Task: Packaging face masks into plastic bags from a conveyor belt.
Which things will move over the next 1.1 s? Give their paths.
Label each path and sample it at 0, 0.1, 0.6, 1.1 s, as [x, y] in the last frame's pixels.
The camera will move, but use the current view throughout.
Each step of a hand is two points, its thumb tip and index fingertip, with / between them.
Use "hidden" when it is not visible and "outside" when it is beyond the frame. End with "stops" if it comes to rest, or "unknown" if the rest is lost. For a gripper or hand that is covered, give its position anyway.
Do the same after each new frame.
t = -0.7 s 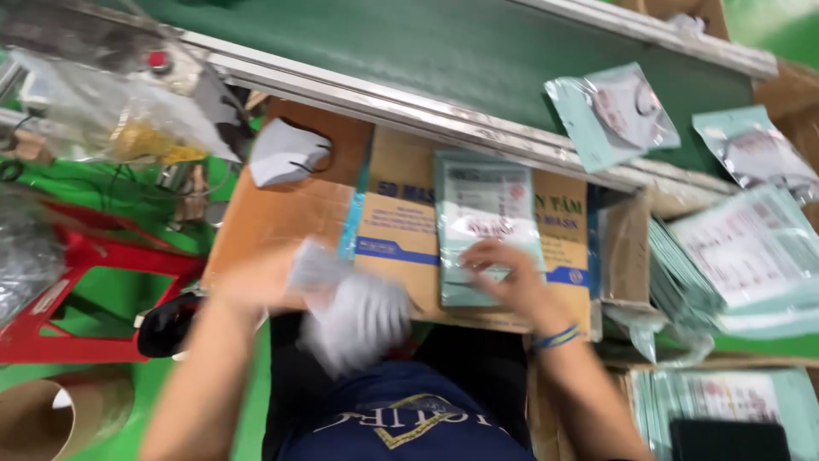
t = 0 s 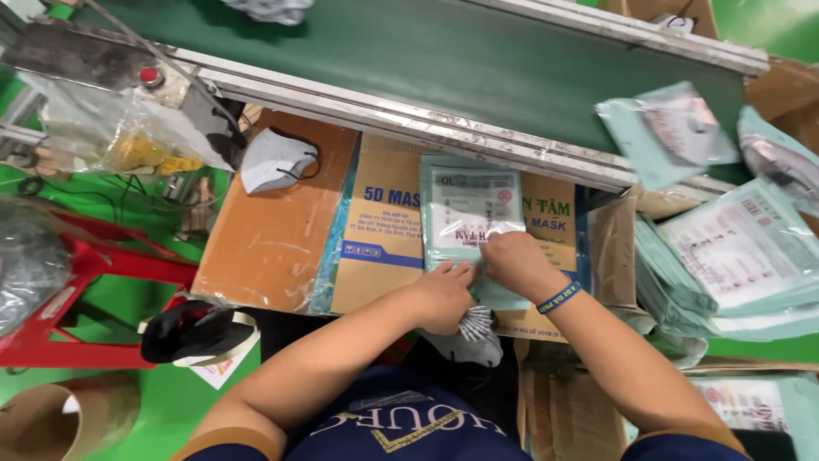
bunch of grey face masks: [467, 333] [467, 335] [468, 335] [450, 267]
left hand: [453, 323]/[468, 311] [455, 324]/[468, 310] [455, 322]/[467, 307] [430, 269]/[448, 254]
right hand: [493, 265]/[497, 261] [492, 254]/[495, 251] [490, 251]/[483, 238] [494, 234]/[479, 229]

